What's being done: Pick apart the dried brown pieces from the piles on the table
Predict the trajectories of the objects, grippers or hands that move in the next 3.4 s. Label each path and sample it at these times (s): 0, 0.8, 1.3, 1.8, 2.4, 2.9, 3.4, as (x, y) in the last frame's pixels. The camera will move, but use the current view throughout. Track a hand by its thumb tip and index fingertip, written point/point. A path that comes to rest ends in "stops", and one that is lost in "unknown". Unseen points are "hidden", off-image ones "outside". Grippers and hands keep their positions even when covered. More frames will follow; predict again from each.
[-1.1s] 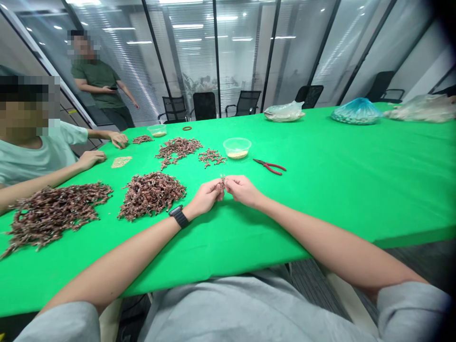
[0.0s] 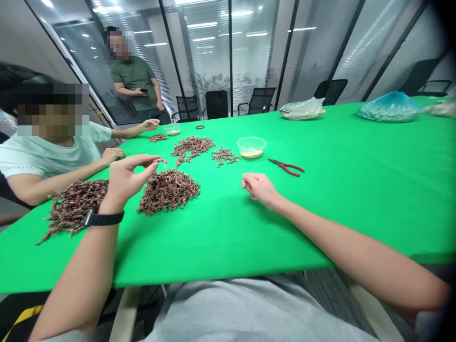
small dried brown piece: (161, 161) (157, 172) hidden hidden hidden hidden hidden
left hand: (157, 163)/(159, 158) (157, 173)/(157, 170) (151, 171)/(155, 169) unknown
right hand: (242, 176)/(244, 187) (242, 176)/(244, 188) (241, 176)/(244, 188) (244, 175)/(254, 184) (247, 173)/(252, 176) stops

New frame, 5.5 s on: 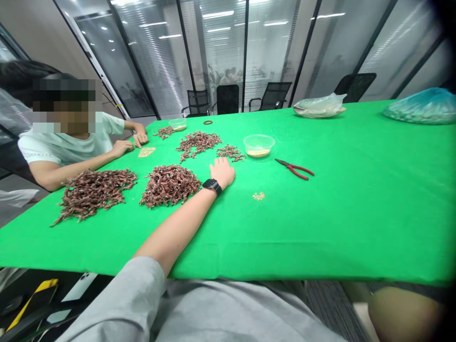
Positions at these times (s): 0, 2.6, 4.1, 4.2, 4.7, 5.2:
small dried brown piece: hidden (234, 173) (236, 179) (236, 179) (237, 181) (241, 180)
left hand: (230, 167)/(227, 162) (229, 175)/(233, 171) (234, 183)/(235, 183) (234, 182)/(235, 182) (236, 187)/(237, 186) (244, 187)/(247, 184)

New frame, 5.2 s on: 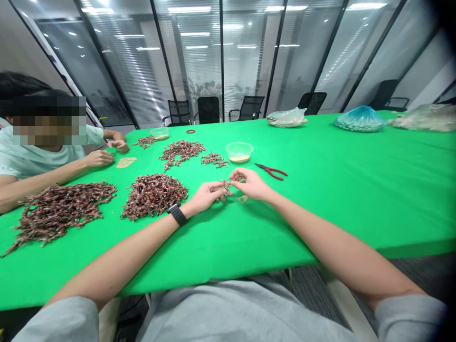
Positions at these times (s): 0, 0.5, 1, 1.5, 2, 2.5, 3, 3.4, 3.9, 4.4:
left hand: (229, 191)/(232, 188) (229, 191)/(233, 190) (229, 189)/(230, 191) (230, 191)/(231, 190) (231, 193)/(230, 197) (230, 191)/(231, 191) (226, 187)/(224, 190) (226, 184)/(224, 189) (229, 189)/(228, 187) (229, 189)/(228, 188)
right hand: (231, 183)/(231, 180) (230, 183)/(230, 184) (230, 183)/(230, 185) (229, 184)/(229, 186) (228, 186)/(227, 188) (226, 187)/(228, 184) (226, 187)/(221, 180) (227, 186)/(225, 183) (229, 184)/(226, 180) (243, 199)/(241, 197)

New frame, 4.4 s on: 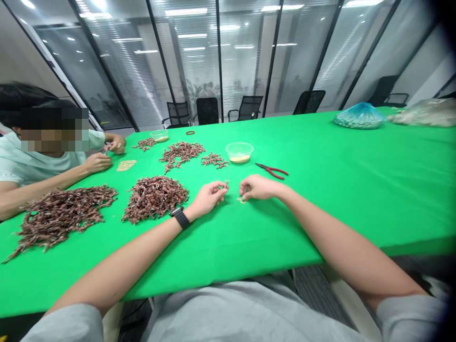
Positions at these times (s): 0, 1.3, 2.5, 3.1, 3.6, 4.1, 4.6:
left hand: (230, 190)/(229, 189) (228, 186)/(228, 185) (228, 184)/(226, 183) (219, 179)/(224, 181) (222, 180)/(226, 183) (228, 188)/(230, 185) (230, 191)/(232, 184)
right hand: (244, 200)/(242, 198) (234, 188)/(233, 185) (232, 186)/(232, 188) (228, 182)/(226, 185) (226, 181)/(225, 181) (226, 177)/(228, 179) (227, 176)/(228, 178)

